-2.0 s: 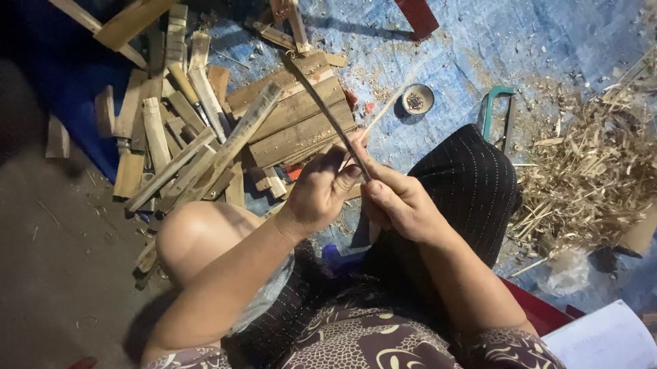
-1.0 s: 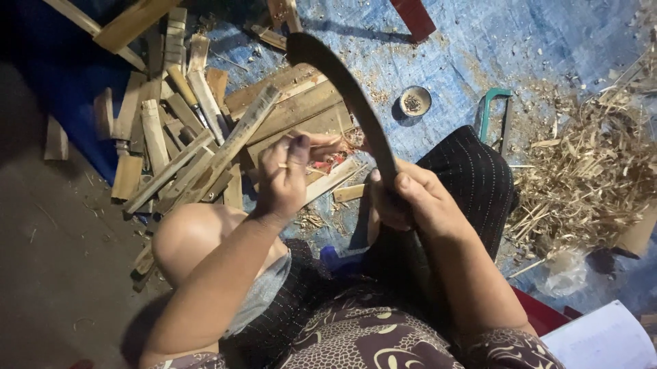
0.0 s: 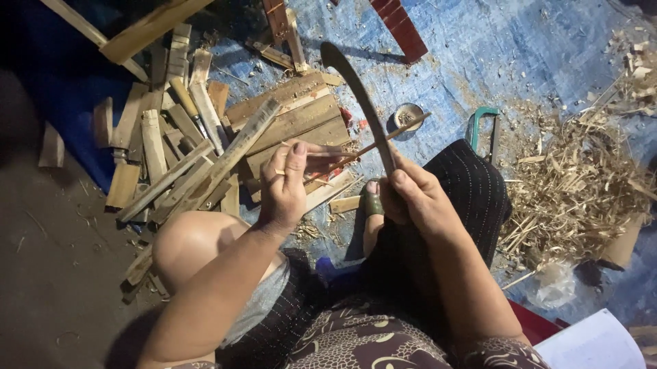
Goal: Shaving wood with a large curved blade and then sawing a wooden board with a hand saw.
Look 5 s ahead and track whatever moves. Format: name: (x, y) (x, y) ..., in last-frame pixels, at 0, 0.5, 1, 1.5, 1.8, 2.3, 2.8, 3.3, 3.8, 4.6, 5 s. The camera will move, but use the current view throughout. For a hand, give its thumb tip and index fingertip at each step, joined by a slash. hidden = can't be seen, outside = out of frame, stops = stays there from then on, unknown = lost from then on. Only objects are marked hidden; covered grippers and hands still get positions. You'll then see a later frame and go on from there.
large curved blade: (378, 131) (425, 126) (388, 126) (411, 127) (406, 129) (375, 120) (360, 127) (358, 133) (361, 128) (352, 128) (368, 114)
thin bamboo strip: (370, 149) (395, 141) (377, 146) (373, 154) (379, 162) (366, 150) (333, 152) (281, 149) (284, 138) (299, 149) (305, 154)
left hand: (299, 146)/(319, 153) (220, 122)/(259, 128) (313, 139)/(327, 139) (347, 166)/(351, 168) (372, 167)/(386, 159) (366, 155)/(366, 155) (362, 147)/(340, 161) (353, 145)/(335, 164) (359, 143)/(344, 164) (348, 152)/(344, 167) (343, 150)/(345, 158)
right hand: (401, 174)/(382, 144) (440, 172)/(411, 149) (411, 176)/(380, 150) (429, 178)/(401, 143) (429, 192)/(412, 148) (409, 183)/(380, 159) (400, 175)/(356, 155) (398, 185)/(362, 168) (406, 186)/(369, 159) (396, 180)/(359, 169) (414, 160)/(365, 147)

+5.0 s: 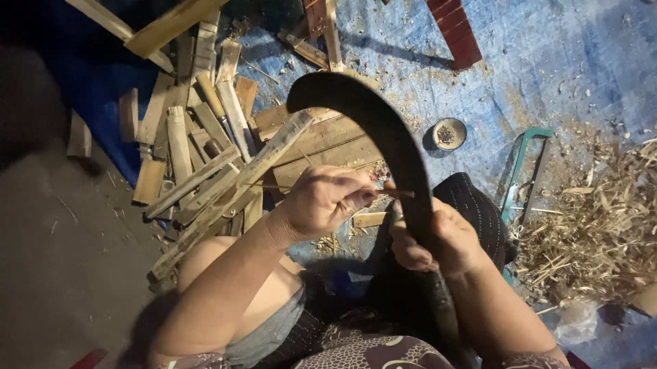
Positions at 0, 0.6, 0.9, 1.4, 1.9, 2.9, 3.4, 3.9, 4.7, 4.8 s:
large curved blade: (402, 159) (382, 162) (416, 146) (386, 152) (383, 153) (383, 146) (422, 123) (416, 137) (422, 148) (425, 145)
thin bamboo strip: (334, 191) (344, 192) (354, 187) (365, 186) (387, 185) (420, 182) (417, 175) (340, 141) (325, 52) (311, 65)
left hand: (373, 191)/(374, 197) (373, 193)/(380, 200) (368, 188)/(380, 189) (376, 186)/(381, 194) (375, 187)/(381, 195) (373, 184)/(378, 193) (325, 149)/(327, 153) (326, 160)/(332, 158) (308, 103)/(316, 107) (299, 90)/(303, 102)
right hand: (447, 211)/(397, 192) (426, 209)/(386, 200) (453, 201)/(390, 187) (433, 196)/(389, 205) (431, 195)/(381, 196) (428, 193)/(379, 178) (457, 183)/(407, 167) (429, 213)/(393, 191) (425, 219)/(402, 237) (431, 215)/(404, 230)

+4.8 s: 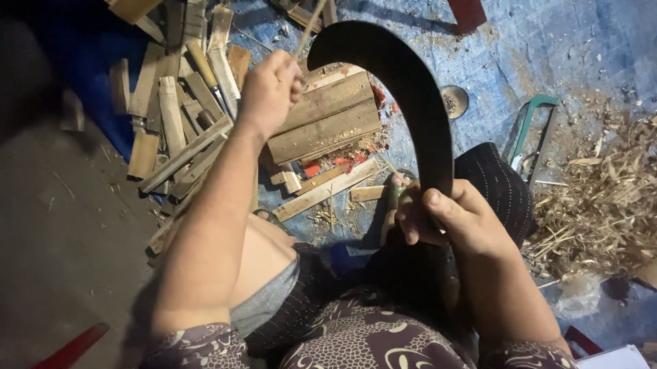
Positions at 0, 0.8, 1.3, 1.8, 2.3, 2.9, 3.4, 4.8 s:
large curved blade: (427, 119) (434, 106) (396, 113) (404, 100) (345, 131) (385, 118) (383, 124) (406, 125)
thin bamboo strip: (306, 36) (384, 148) (400, 130) (309, 152) (369, 159) (375, 153) (372, 155) (313, 144)
left hand: (295, 64)/(298, 77) (322, 149)/(326, 160) (342, 140)/(349, 151) (313, 88)/(332, 93) (380, 163)/(384, 128) (381, 156)/(379, 170) (385, 158)/(373, 172) (393, 175)/(374, 171)
right hand: (431, 194)/(404, 210) (463, 168)/(424, 141) (414, 193)/(420, 130) (424, 188)/(433, 120) (378, 209)/(373, 148) (420, 193)/(400, 142) (421, 197)/(389, 175) (429, 208)/(390, 165)

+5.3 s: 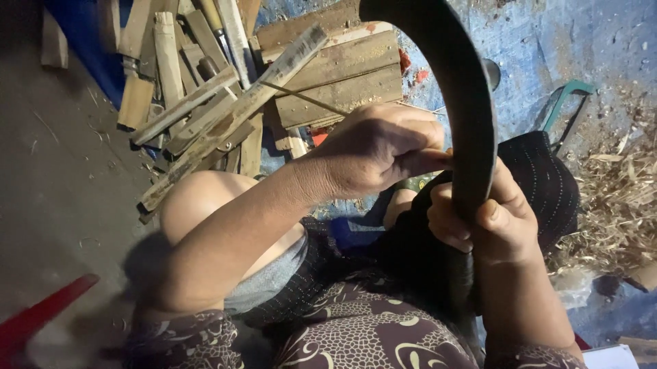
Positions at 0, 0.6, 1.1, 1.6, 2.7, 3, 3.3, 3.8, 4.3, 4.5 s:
large curved blade: (469, 105) (465, 101) (490, 94) (479, 95) (481, 83) (482, 67) (455, 61) (465, 56) (451, 65) (459, 73)
thin bamboo strip: (357, 120) (357, 121) (360, 132) (342, 126) (331, 118) (362, 125) (368, 107) (383, 133) (413, 134) (427, 134)
left hand: (450, 168)/(418, 159) (445, 172)/(417, 167) (429, 152)/(406, 162) (424, 148)/(404, 157) (429, 147)/(406, 158) (447, 150)/(442, 141) (444, 173)/(429, 128) (442, 183)/(412, 131) (430, 152)/(403, 148) (401, 147)/(389, 127)
right hand: (489, 208)/(445, 156) (491, 208)/(459, 166) (514, 188)/(469, 138) (509, 181)/(450, 177) (495, 186)/(448, 178) (489, 187)/(450, 132) (468, 163)/(444, 167) (466, 162)/(454, 178) (466, 169)/(440, 167) (472, 163)/(445, 166)

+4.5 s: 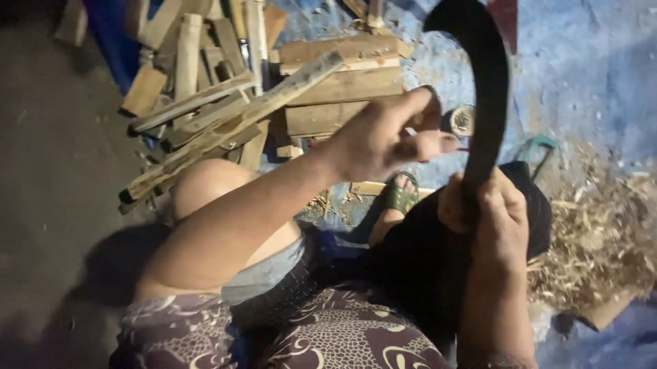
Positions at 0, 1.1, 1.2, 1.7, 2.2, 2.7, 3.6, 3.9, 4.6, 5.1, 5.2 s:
large curved blade: (491, 103) (573, 108) (543, 104) (466, 125) (457, 126) (457, 130) (460, 127) (468, 125) (498, 128) (497, 134) (499, 135)
thin bamboo strip: (460, 149) (492, 150) (484, 152) (439, 157) (366, 142) (375, 133) (372, 139) (366, 139) (371, 138) (377, 135) (380, 136)
left hand: (440, 154)/(421, 139) (383, 70)/(389, 71) (413, 107)/(417, 116) (446, 152)/(441, 169) (445, 159)/(429, 173) (460, 171)/(418, 179) (455, 189)/(429, 194) (448, 187)/(428, 190) (443, 170)/(423, 174) (450, 176)/(434, 179) (456, 174)/(432, 180)
right hand: (492, 183)/(464, 184) (542, 187)/(527, 146) (525, 188)/(492, 149) (479, 204)/(455, 158) (476, 203)/(443, 180) (476, 208)/(455, 163) (481, 226)/(460, 191) (489, 226)/(463, 197) (512, 220)/(475, 181) (516, 218)/(481, 193) (517, 216)/(467, 194)

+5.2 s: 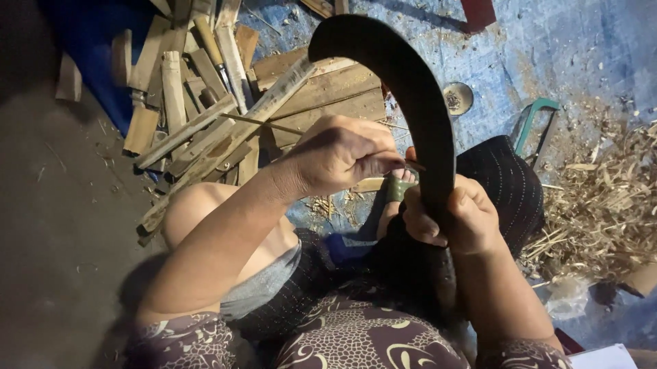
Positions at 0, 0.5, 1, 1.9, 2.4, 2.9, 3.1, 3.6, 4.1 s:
large curved blade: (427, 115) (423, 115) (423, 120) (399, 111) (424, 111) (440, 98) (409, 96) (445, 97) (419, 93)
thin bamboo strip: (323, 139) (329, 144) (358, 152) (397, 131) (403, 136) (376, 94) (402, 112) (433, 131) (429, 121)
left hand: (400, 160)/(384, 170) (402, 158)/(382, 171) (410, 220)/(395, 186) (434, 180)/(418, 102) (399, 138)/(425, 101) (378, 115)/(381, 64) (401, 143)/(411, 150) (355, 116)/(402, 102) (379, 145)/(409, 160)
right hand: (463, 188)/(413, 177) (463, 185)/(403, 164) (472, 190)/(426, 229) (427, 182)/(403, 183) (464, 195)/(430, 186) (455, 173)/(428, 130) (425, 171)/(420, 115) (460, 161)/(434, 158) (439, 163)/(432, 113)

